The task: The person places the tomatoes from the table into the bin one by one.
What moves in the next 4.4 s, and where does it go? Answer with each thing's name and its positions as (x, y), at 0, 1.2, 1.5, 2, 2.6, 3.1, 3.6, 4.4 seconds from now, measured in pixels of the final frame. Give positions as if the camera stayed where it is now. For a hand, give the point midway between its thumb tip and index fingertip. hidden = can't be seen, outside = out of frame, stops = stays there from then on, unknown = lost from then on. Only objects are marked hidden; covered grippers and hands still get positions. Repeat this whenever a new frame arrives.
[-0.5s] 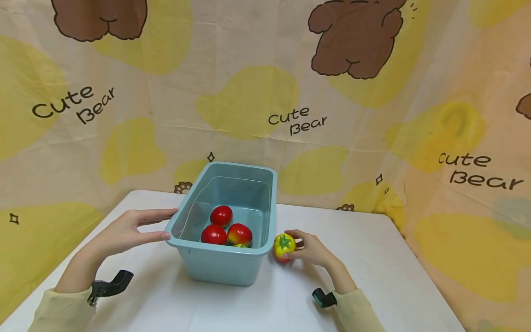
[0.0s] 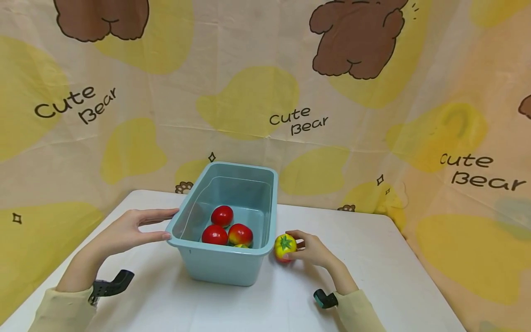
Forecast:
yellow-red tomato with green stem: (285, 247) (291, 241) (294, 236) (298, 230) (301, 218) (297, 210) (291, 198) (282, 186)
right hand: (282, 245) (287, 238) (290, 235) (294, 227) (295, 218) (293, 208) (288, 197) (278, 185)

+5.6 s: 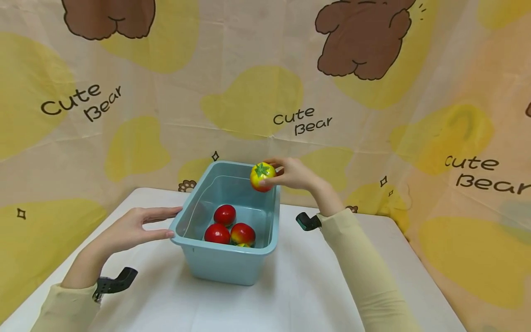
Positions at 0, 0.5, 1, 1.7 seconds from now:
yellow-red tomato with green stem: (263, 177) (247, 212) stops
right hand: (258, 174) (252, 168) (261, 170) (285, 186)

